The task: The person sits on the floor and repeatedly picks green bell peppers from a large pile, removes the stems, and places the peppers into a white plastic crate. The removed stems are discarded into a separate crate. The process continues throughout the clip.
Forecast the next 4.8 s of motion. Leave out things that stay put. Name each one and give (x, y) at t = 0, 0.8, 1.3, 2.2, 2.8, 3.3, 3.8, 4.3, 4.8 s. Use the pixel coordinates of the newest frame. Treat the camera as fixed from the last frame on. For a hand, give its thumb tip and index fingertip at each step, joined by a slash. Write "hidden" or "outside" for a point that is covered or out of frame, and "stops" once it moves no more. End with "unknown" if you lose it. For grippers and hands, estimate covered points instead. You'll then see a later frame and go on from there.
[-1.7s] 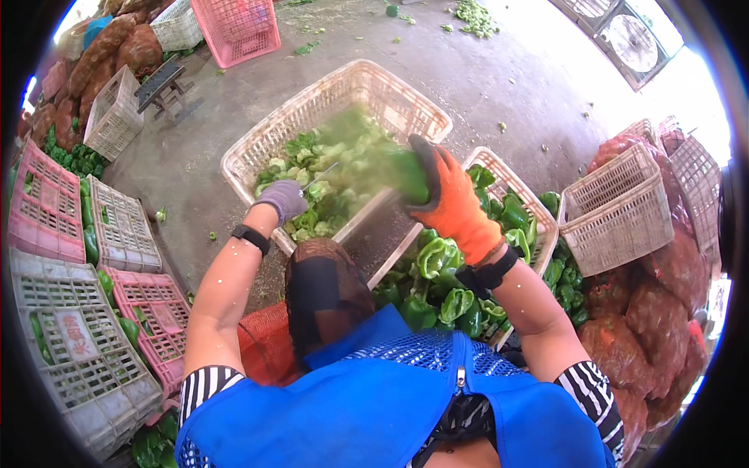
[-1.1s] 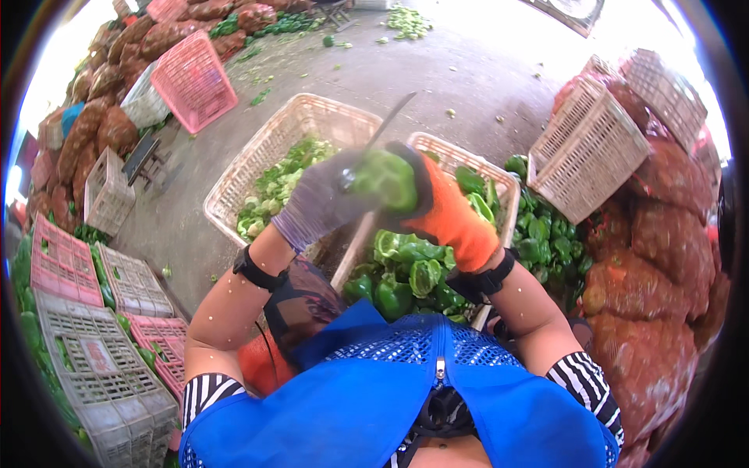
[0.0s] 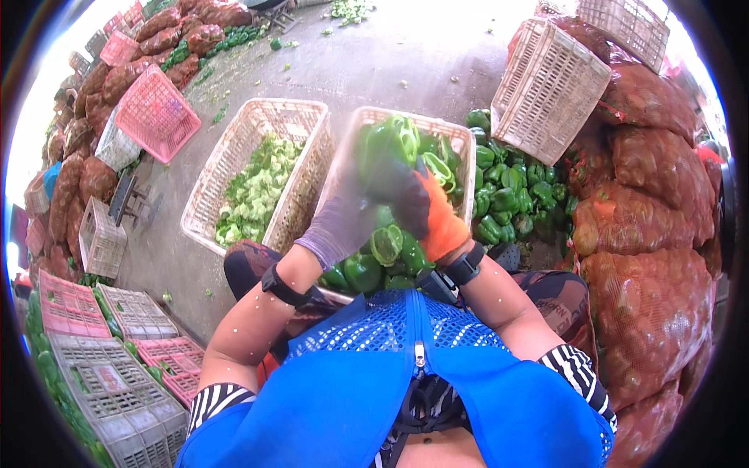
curved-blade knife: hidden hidden hidden (434, 237) (427, 217) (349, 135) (332, 147) (388, 119) (401, 141)
green bell pepper: (387, 152) (390, 162) (393, 198) (374, 210) (383, 218) (386, 210) (380, 243) stops
pepper stem with pale core: hidden hidden hidden hidden hidden (365, 163) (358, 163) (390, 156) (385, 172)
left hand: (378, 201)/(365, 146) (386, 205)/(375, 168) (349, 216)/(346, 182) (402, 243)/(404, 226) (403, 241)/(406, 213) (379, 175)/(377, 162) (361, 168)/(365, 160) (387, 181)/(373, 156) (391, 194)/(393, 162)
right hand: (387, 175)/(383, 157) (387, 181)/(394, 158) (413, 202)/(402, 188) (407, 234)/(403, 203) (414, 210)/(403, 197) (396, 176)/(396, 163) (376, 184)/(368, 159) (392, 198)/(386, 192) (402, 188)/(386, 191)

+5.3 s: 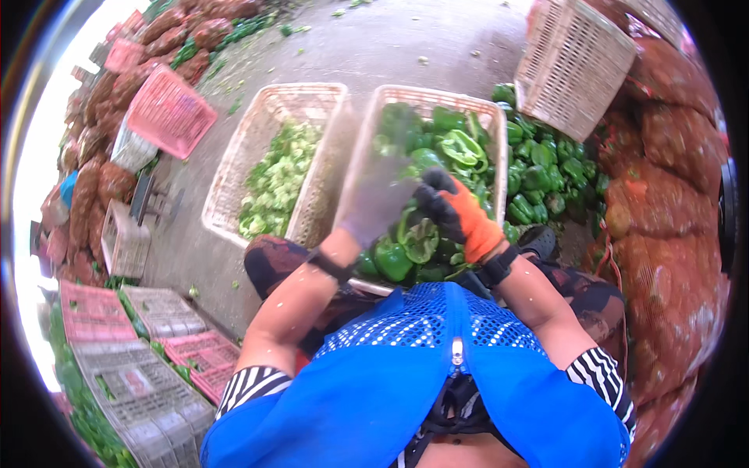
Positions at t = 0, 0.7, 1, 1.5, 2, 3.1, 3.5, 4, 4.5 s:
curved-blade knife: (392, 129) (353, 142) (264, 116) (296, 131) (430, 150) hidden hidden hidden (345, 153)
pepper stem with pale core: (393, 169) (371, 187) hidden hidden hidden hidden hidden hidden hidden
green bell pepper: hidden hidden hidden (543, 147) (557, 140) (418, 124) (420, 158) (415, 166) (421, 201)
left hand: (413, 185)/(411, 165) (367, 159)/(366, 170) (270, 127)/(257, 128) (305, 156)/(294, 149) (425, 158)/(430, 146) (384, 175)/(373, 112) (401, 181)/(411, 137) (391, 200)/(390, 152) (375, 185)/(380, 183)
right hand: (425, 190)/(415, 184) (416, 217)/(412, 191) (526, 161)/(535, 151) (533, 155)/(542, 151) (568, 136)/(558, 127) (414, 145)/(440, 99) (441, 173)/(444, 136) (403, 187)/(412, 146) (452, 208)/(427, 157)

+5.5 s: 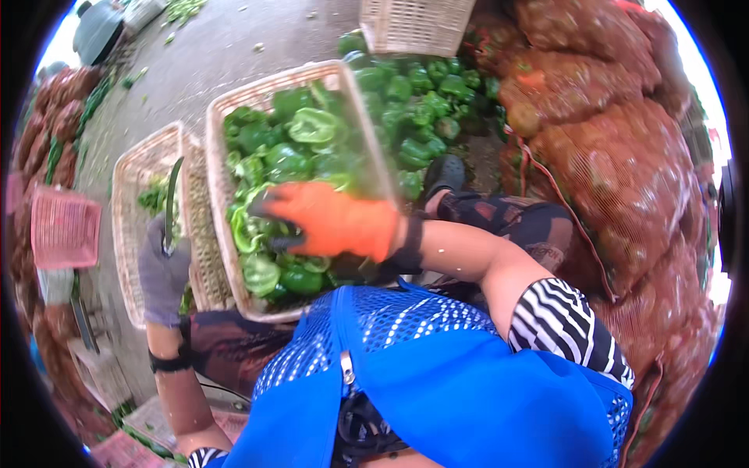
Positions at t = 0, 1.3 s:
left hand: (176, 239)/(163, 216) (289, 207)/(290, 144)
right hand: (296, 234)/(271, 193) (334, 184)/(292, 116)

